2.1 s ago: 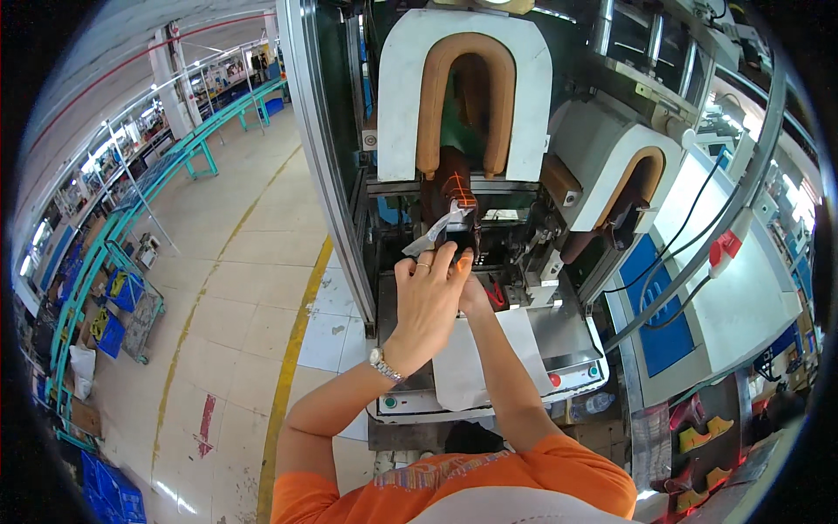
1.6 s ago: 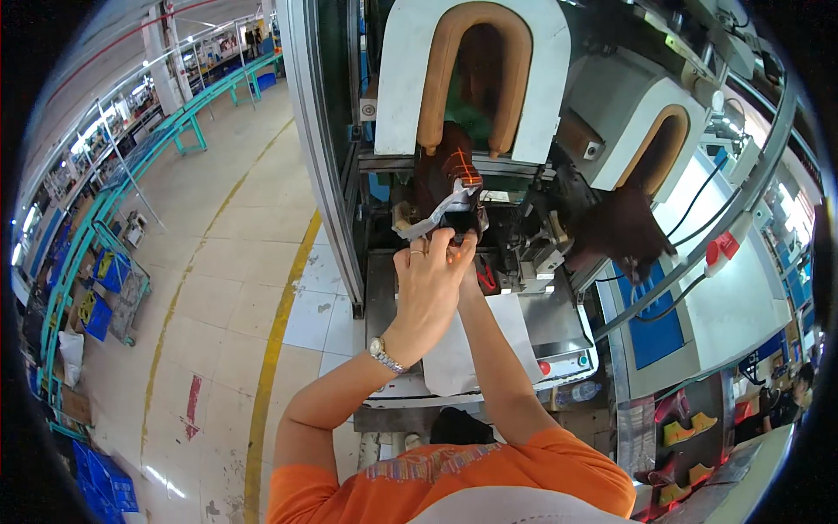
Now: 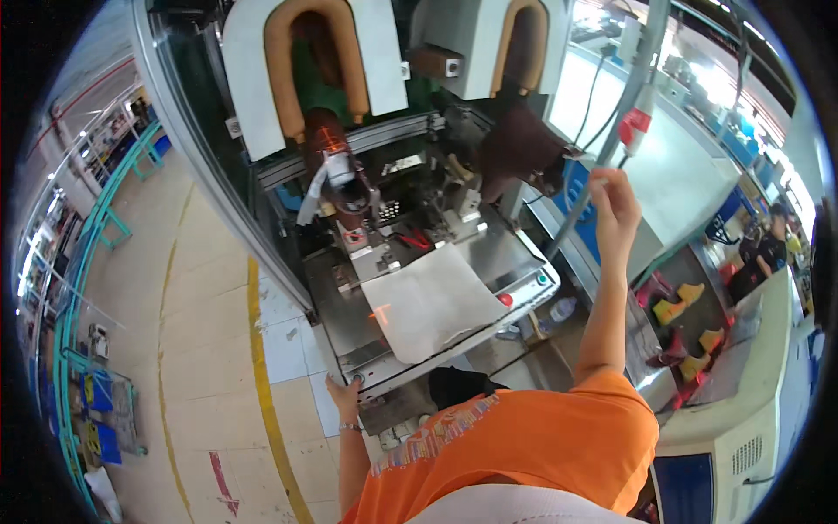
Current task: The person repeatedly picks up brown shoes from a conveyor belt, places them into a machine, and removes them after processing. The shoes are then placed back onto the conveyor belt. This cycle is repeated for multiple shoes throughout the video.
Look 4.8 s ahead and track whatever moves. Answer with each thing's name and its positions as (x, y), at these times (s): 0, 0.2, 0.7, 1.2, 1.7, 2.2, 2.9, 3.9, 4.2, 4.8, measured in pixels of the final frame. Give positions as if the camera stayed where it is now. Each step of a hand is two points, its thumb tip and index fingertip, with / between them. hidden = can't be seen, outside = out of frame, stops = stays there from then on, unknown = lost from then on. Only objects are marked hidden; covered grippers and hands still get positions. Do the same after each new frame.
brown leather ankle boot: (521, 151) (530, 154) (575, 341) (591, 350) (671, 311) (682, 264) stops
brown leather ankle boot: (672, 351) (672, 351) (672, 351) (672, 351) (672, 351) (667, 350) (653, 321) (605, 236) (541, 157) (567, 143)
left hand: (359, 378)/(331, 372) (352, 369)/(324, 357) (558, 375)/(541, 312) (594, 335)/(601, 346) (550, 351)/(545, 355) (502, 364)/(505, 364) (619, 333)/(611, 320) (527, 206)/(526, 201) (472, 120)/(469, 116) (558, 206)/(559, 176)
right hand: (586, 192)/(586, 182) (581, 156)/(579, 142) (589, 260)/(583, 246) (622, 374)/(618, 366) (686, 293)/(684, 299) (674, 346)/(671, 360) (659, 348)/(659, 326) (573, 188)/(568, 185) (524, 117)/(521, 115) (523, 198)/(493, 199)

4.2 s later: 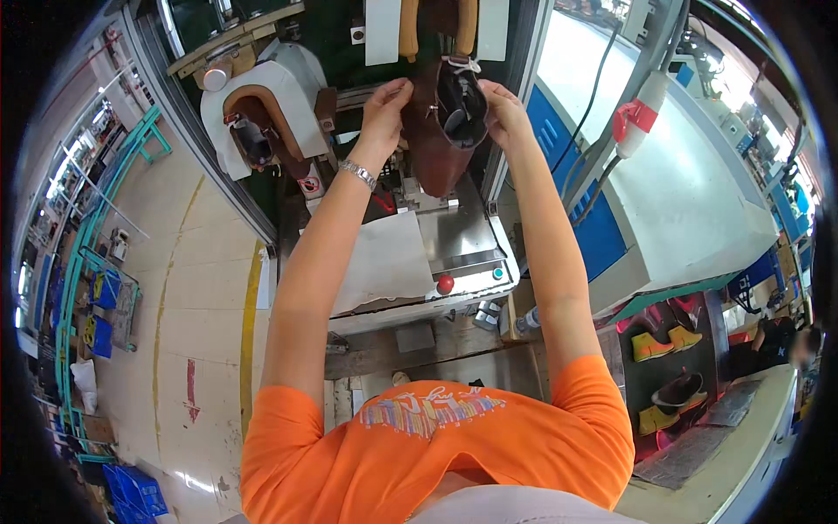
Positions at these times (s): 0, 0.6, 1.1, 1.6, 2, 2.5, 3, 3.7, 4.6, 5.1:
brown leather ankle boot: (443, 124) (444, 109) (443, 116) (447, 116) (448, 113) (452, 117) (440, 100) stops
left hand: (407, 86)/(410, 82) (463, 184)/(463, 149) (462, 213)/(467, 170) (454, 207)/(468, 169) (449, 209)/(466, 173) (459, 220)/(469, 186) (382, 307)/(376, 313) (373, 298)/(368, 302) (392, 325)/(378, 321) (333, 311)/(326, 308)
right hand: (480, 86)/(477, 84) (471, 176)/(440, 172) (455, 168)/(436, 166) (455, 162)/(440, 160) (451, 155)/(438, 152) (458, 157)/(448, 156) (501, 278)/(522, 267) (525, 270)/(523, 274) (524, 270)/(523, 273) (488, 234)/(497, 227)

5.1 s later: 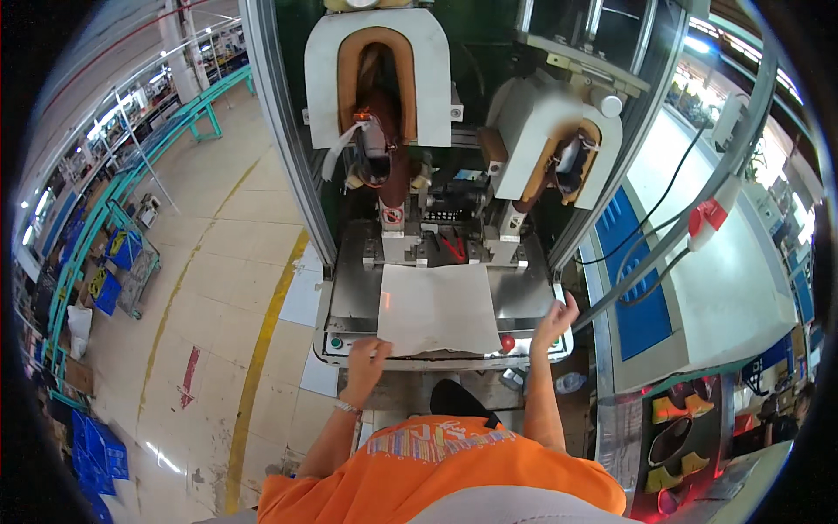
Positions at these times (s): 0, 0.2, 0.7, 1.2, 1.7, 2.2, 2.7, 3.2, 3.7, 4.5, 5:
brown leather ankle boot: (380, 144) (380, 144) (375, 150) (552, 344) (560, 436) (523, 423) (662, 421) (664, 434) stops
brown leather ankle boot: (669, 441) (669, 441) (669, 441) (669, 441) (669, 441) (670, 430) (708, 500) (684, 486) (634, 364) (414, 241) (400, 159)
left hand: (394, 352)/(386, 347) (353, 330)/(341, 328) (330, 301)/(308, 279) (553, 353)/(557, 336) (578, 437)/(588, 425) (559, 430)/(564, 412) (680, 422)/(685, 405) (678, 458)/(674, 461) (621, 332)/(628, 320) (380, 195)/(386, 186) (364, 125)/(356, 121)
right hand: (557, 302)/(566, 297) (493, 223)/(496, 209) (431, 102)/(422, 88) (641, 322)/(656, 304) (631, 468)/(640, 465) (661, 435)/(669, 437) (692, 517)/(706, 514) (677, 494)/(690, 478) (677, 396)/(667, 385) (461, 200)/(459, 197) (421, 126)/(420, 122)

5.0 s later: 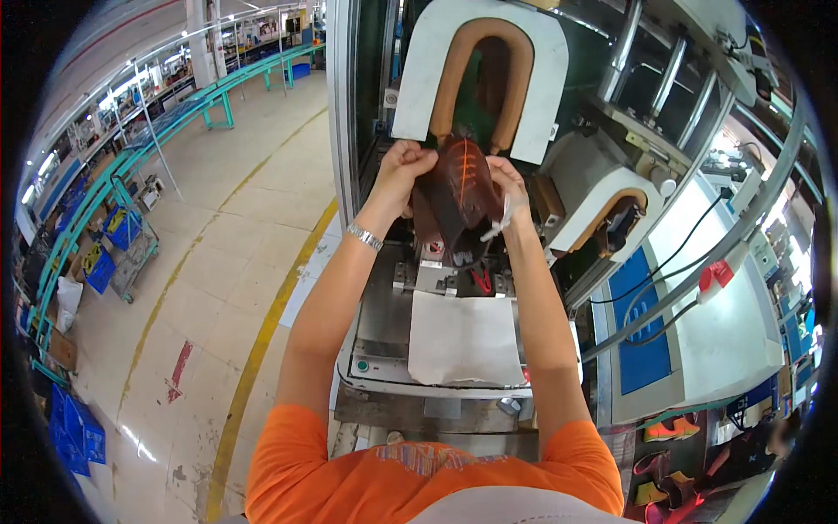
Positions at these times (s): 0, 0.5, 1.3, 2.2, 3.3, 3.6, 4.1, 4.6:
brown leather ankle boot: (458, 196) (448, 190) (451, 184) (454, 193) (456, 187) (459, 191) (426, 202) (431, 192)
left hand: (430, 157)/(422, 151) (423, 138)/(423, 126) (455, 250)/(463, 216) (460, 267)/(466, 222) (459, 262)/(466, 219) (463, 269)/(469, 221) (448, 219)/(447, 185) (446, 201)/(450, 198)
right hand: (485, 168)/(484, 163) (483, 151)/(483, 147) (459, 233)/(442, 226) (464, 242)/(451, 237) (469, 245)/(457, 242) (466, 248)/(455, 246) (445, 238)/(438, 239) (448, 236)/(443, 239)

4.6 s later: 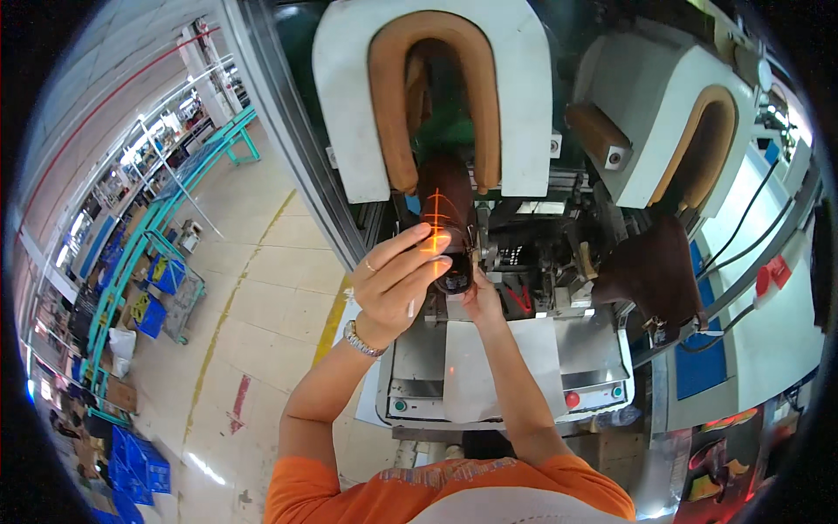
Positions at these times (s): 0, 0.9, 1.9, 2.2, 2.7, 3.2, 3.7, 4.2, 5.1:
brown leather ankle boot: (652, 275) (652, 275) (652, 275) (652, 275) (680, 317) (656, 458) (681, 491) (737, 427) (737, 427)
left hand: (441, 258)/(442, 259) (444, 270)/(440, 270) (438, 270)/(438, 269) (432, 277)/(432, 276) (615, 413)/(619, 379) (666, 468)/(665, 447) (614, 479)/(610, 472) (604, 468)/(600, 462) (554, 479)/(552, 473)
right hand: (477, 262)/(471, 265) (406, 428)/(395, 413) (693, 364)/(697, 355) (706, 332)/(727, 305) (738, 355)/(740, 341) (678, 508)/(681, 494) (704, 484)/(706, 483) (725, 470)/(722, 471) (733, 487)/(727, 481)

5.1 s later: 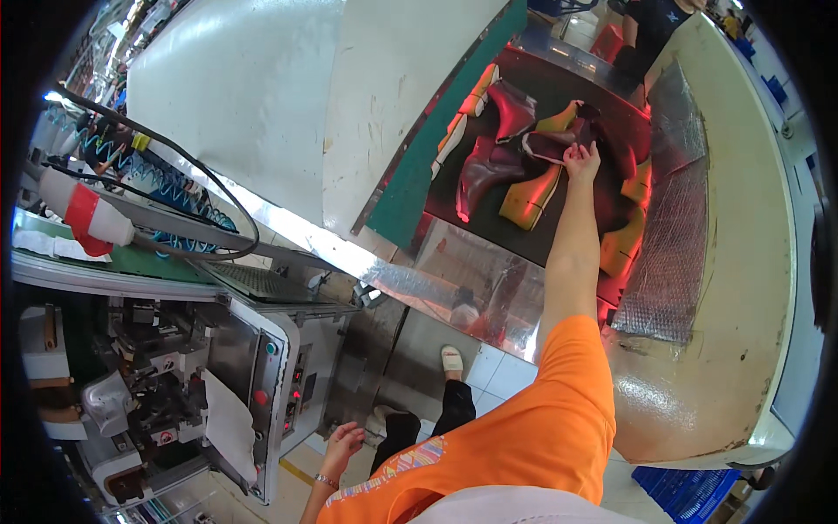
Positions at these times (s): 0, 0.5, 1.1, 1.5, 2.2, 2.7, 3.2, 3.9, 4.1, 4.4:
brown leather ankle boot: (560, 139) (540, 228) (287, 396) (237, 466) (125, 383) (115, 391) (124, 365) (125, 360) (128, 359) (121, 364)
left hand: (354, 433)/(355, 425) (402, 361)/(406, 342) (335, 413)/(302, 393) (207, 466)/(210, 459) (103, 394)/(108, 390) (152, 445)/(122, 435) (183, 426)/(146, 416) (182, 434)/(148, 422) (186, 432)/(150, 420) (181, 437)/(146, 427)
right hand: (592, 143)/(577, 145) (584, 213)/(578, 207) (324, 369)/(316, 353) (201, 411)/(194, 405) (90, 352)/(91, 351) (180, 375)/(180, 382) (173, 354)/(172, 358) (167, 347)/(168, 348) (172, 352)/(173, 353) (158, 345)/(159, 344)

